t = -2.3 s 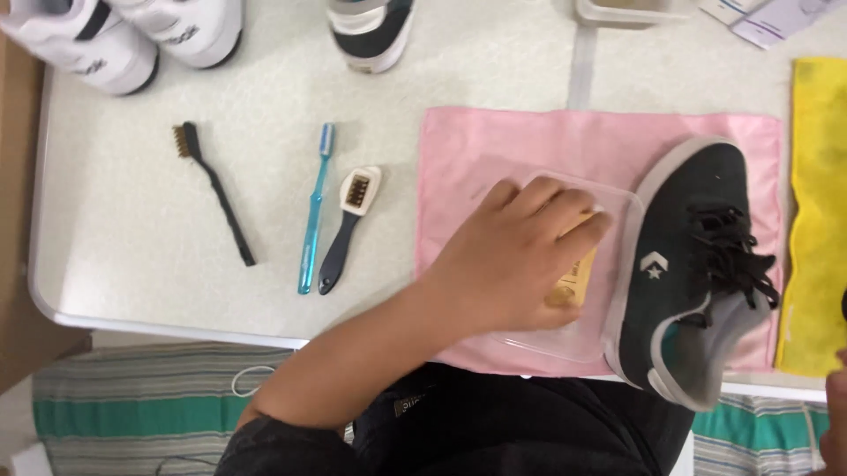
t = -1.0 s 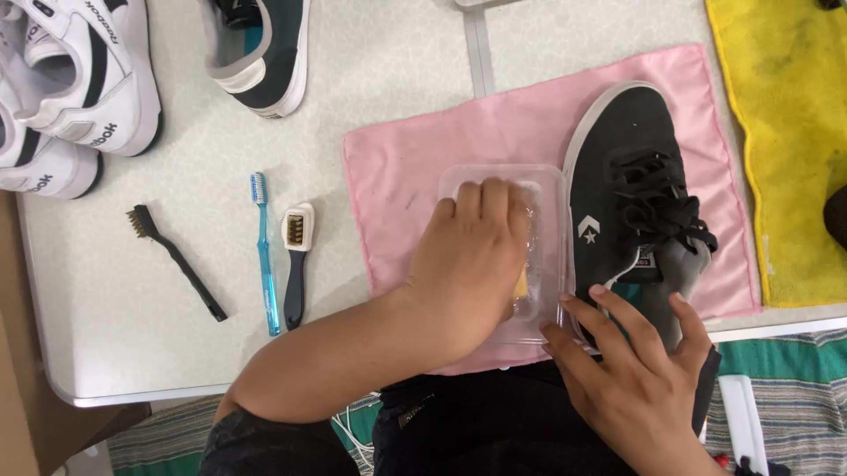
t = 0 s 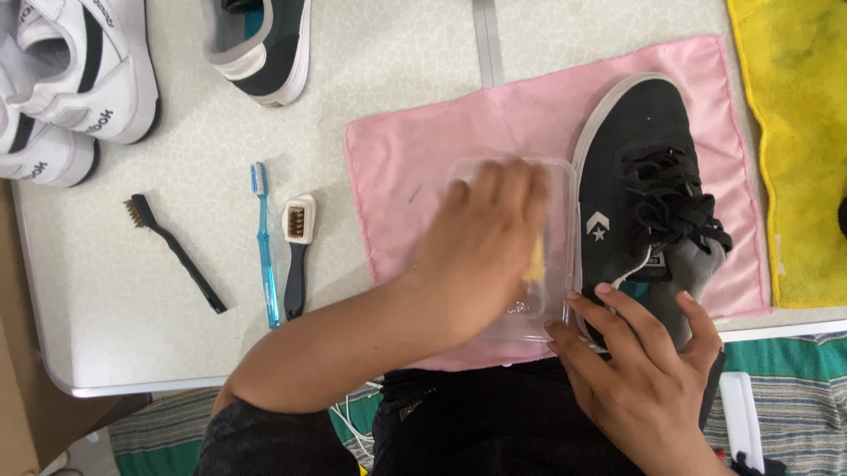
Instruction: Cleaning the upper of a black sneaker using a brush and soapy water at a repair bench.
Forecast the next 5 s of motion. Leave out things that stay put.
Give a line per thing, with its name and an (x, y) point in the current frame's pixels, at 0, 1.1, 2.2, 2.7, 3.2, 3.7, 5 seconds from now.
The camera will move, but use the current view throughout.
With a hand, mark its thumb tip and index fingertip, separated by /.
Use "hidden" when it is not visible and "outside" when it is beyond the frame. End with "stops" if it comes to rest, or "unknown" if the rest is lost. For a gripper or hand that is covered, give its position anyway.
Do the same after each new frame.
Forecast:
wooden block scrub brush: (521, 231) (531, 268) (530, 226) (524, 224) (522, 235) (511, 238) (531, 278)
left hand: (510, 289)/(545, 193) (514, 299)/(545, 209) (526, 279)/(550, 179) (521, 293)/(547, 184) (512, 291)/(548, 192) (520, 307)/(527, 200) (513, 317)/(546, 220)

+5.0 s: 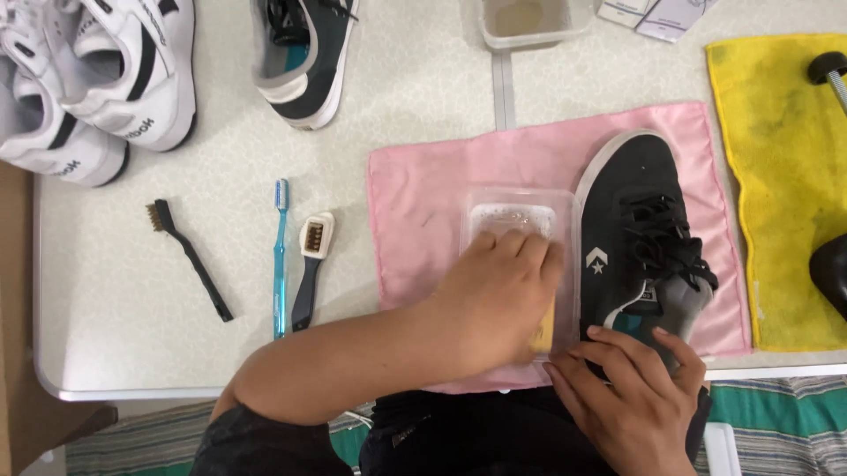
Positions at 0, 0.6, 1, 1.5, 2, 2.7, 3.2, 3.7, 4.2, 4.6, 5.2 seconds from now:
wooden block scrub brush: (533, 301) (520, 269) (537, 272) (535, 267) (519, 258) (533, 271) (532, 259) (525, 259) (515, 267) (537, 283) (547, 285)
left hand: (514, 338)/(550, 247) (520, 330)/(543, 231) (523, 283)/(555, 239) (521, 297)/(560, 228) (509, 302)/(540, 220) (516, 299)/(544, 238) (515, 304)/(549, 222) (520, 312)/(545, 223) (510, 322)/(541, 227) (522, 310)/(561, 238) (538, 322)/(573, 234)

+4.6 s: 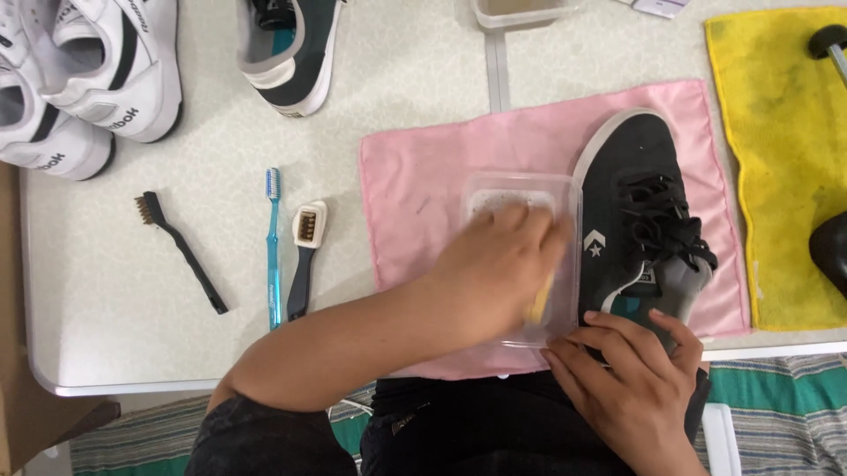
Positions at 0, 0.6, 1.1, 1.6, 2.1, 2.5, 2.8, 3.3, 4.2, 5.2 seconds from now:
wooden block scrub brush: (533, 271) (543, 273) (529, 242) (521, 255) (538, 286) (533, 239) (541, 261) (535, 262) (532, 286) (528, 250)
left hand: (518, 298)/(557, 225) (535, 311)/(569, 220) (516, 293)/(546, 210) (504, 299)/(552, 228) (517, 331)/(563, 245) (517, 275)/(556, 210) (523, 285)/(560, 211) (516, 301)/(558, 228) (523, 288)/(552, 245) (513, 292)/(552, 215)

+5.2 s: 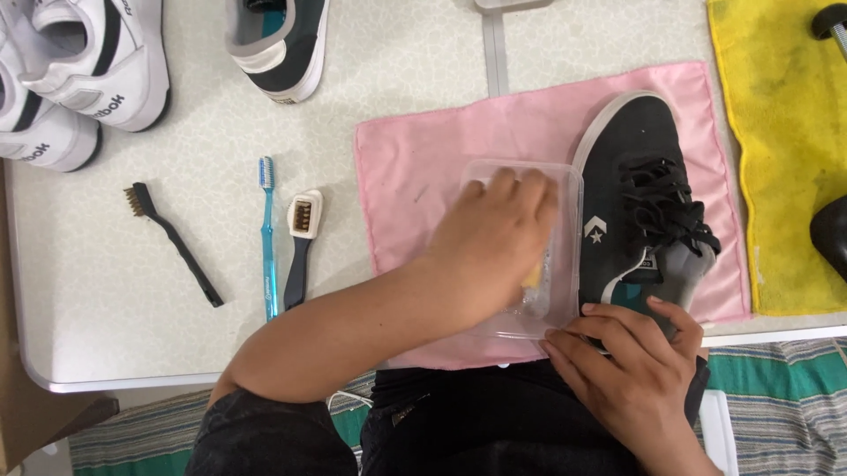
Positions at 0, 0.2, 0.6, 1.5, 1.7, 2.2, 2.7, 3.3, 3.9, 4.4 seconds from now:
wooden block scrub brush: (527, 238) (522, 263) (532, 241) (512, 244) (525, 241) (531, 237) (530, 241) (519, 249) (550, 264) (533, 275)
left hand: (511, 280)/(552, 202) (509, 298)/(555, 232) (515, 280)/(547, 208) (505, 292)/(537, 215) (507, 272)/(554, 212) (514, 277)/(545, 209) (509, 265)/(543, 216) (517, 288)/(537, 214) (532, 295)/(557, 222) (513, 299)/(549, 241)

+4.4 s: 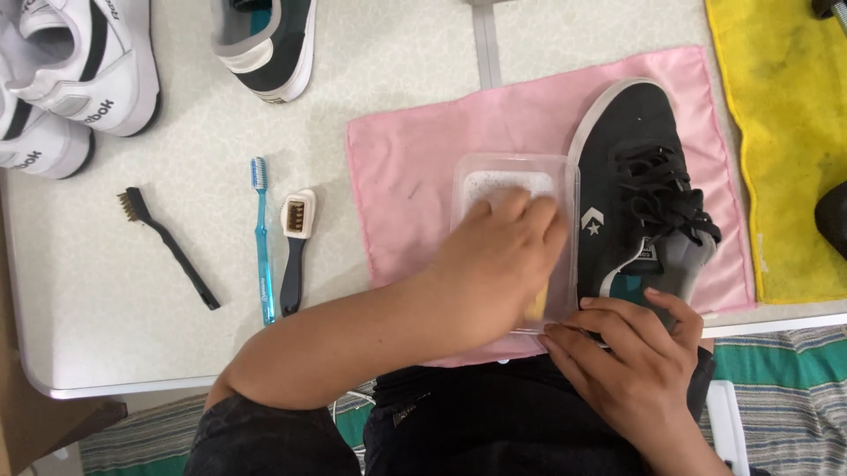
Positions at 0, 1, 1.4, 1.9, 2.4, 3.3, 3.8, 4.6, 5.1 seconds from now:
wooden block scrub brush: (528, 267) (528, 256) (513, 270) (523, 263) (508, 261) (501, 240) (501, 244) (515, 272) (525, 278)
left hand: (509, 292)/(543, 232) (507, 263)/(543, 216) (501, 267)/(526, 220) (507, 266)/(542, 215) (503, 268)/(530, 210) (505, 273)/(530, 207) (511, 292)/(526, 206) (499, 282)/(537, 236) (502, 267)/(541, 235)

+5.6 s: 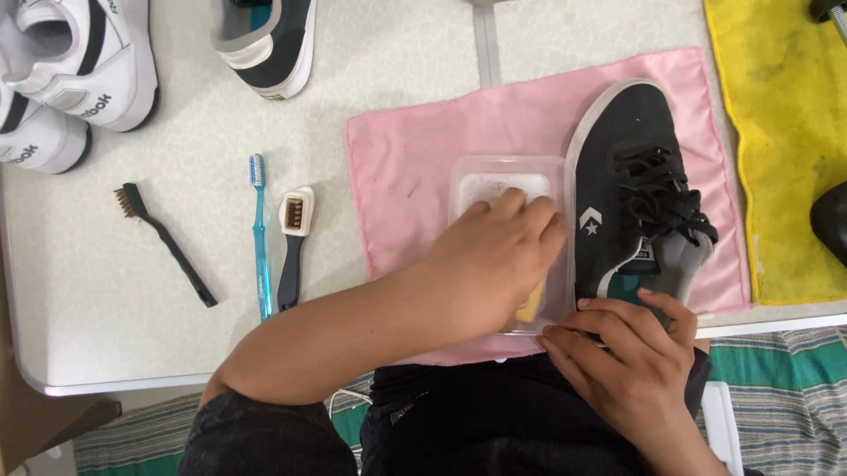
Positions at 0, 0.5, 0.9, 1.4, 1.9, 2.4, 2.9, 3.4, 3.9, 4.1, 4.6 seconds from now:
wooden block scrub brush: (527, 267) (528, 276) (514, 232) (529, 233) (514, 218) (531, 236) (523, 241) (528, 271) (530, 266) (518, 228) (521, 230)
left hand: (504, 270)/(544, 226) (501, 275)/(538, 240) (509, 261)/(535, 208) (511, 280)/(550, 197) (498, 270)/(531, 192) (536, 314)/(560, 154) (509, 311)/(554, 198) (505, 277)/(547, 226) (510, 247)/(548, 220) (511, 276)/(539, 197) (511, 285)/(542, 205)

